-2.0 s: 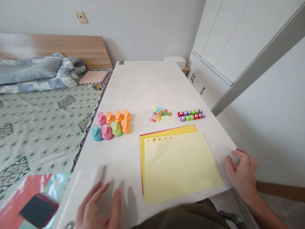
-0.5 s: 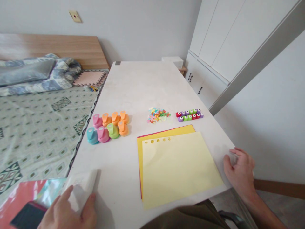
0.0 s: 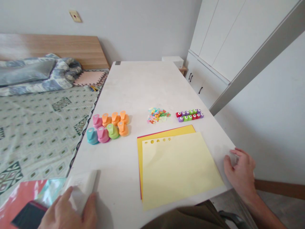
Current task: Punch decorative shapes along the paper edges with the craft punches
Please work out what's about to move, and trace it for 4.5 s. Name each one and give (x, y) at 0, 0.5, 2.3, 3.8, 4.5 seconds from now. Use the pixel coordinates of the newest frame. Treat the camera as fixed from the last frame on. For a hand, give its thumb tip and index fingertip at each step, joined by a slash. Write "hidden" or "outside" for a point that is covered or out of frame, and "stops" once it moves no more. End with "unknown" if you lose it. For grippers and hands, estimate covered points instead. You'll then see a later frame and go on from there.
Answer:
small red craft punch: (179, 114) (179, 114) (179, 114) (172, 118) (173, 132)
right hand: (227, 157)/(232, 151) (227, 158)/(232, 152) (205, 120)/(212, 112) (173, 119)/(174, 117) (172, 136)/(170, 128)

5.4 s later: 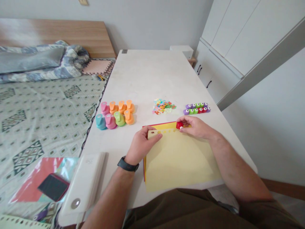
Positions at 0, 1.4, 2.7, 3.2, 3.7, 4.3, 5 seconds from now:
left hand: (162, 135)/(157, 132) (161, 137)/(159, 138) stops

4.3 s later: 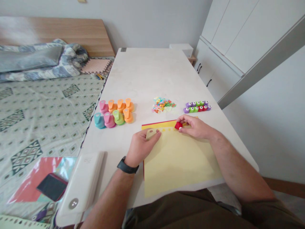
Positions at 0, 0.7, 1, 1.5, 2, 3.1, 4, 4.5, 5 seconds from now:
right hand: (180, 130)/(177, 124) (180, 126)/(179, 119) (179, 127)/(178, 121) (180, 129)/(178, 122) (180, 131)/(178, 125) (181, 134)/(177, 129) (180, 134)/(178, 131) stops

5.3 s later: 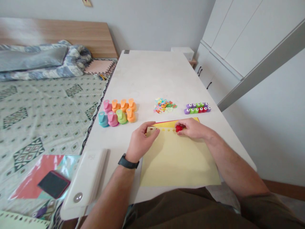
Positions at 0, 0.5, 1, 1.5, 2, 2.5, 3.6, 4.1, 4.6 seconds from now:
small red craft punch: (179, 128) (179, 128) (179, 129) (179, 129) (178, 126) (177, 127) (178, 118) (187, 121) (185, 124)
left hand: (159, 130)/(155, 124) (183, 138)/(177, 126) (183, 136)/(178, 130) (183, 137)/(179, 128) (172, 130)/(170, 130) (170, 129)/(170, 132) (170, 131)/(169, 134) (172, 132)/(172, 133) (174, 133)/(174, 135)
right hand: (179, 134)/(177, 131) (179, 133)/(177, 131) (180, 134)/(177, 131) (180, 133)/(175, 130) (178, 131)/(174, 126) (177, 132)/(171, 124) (178, 121)/(176, 118) (180, 123)/(184, 124) (179, 129)/(182, 127)

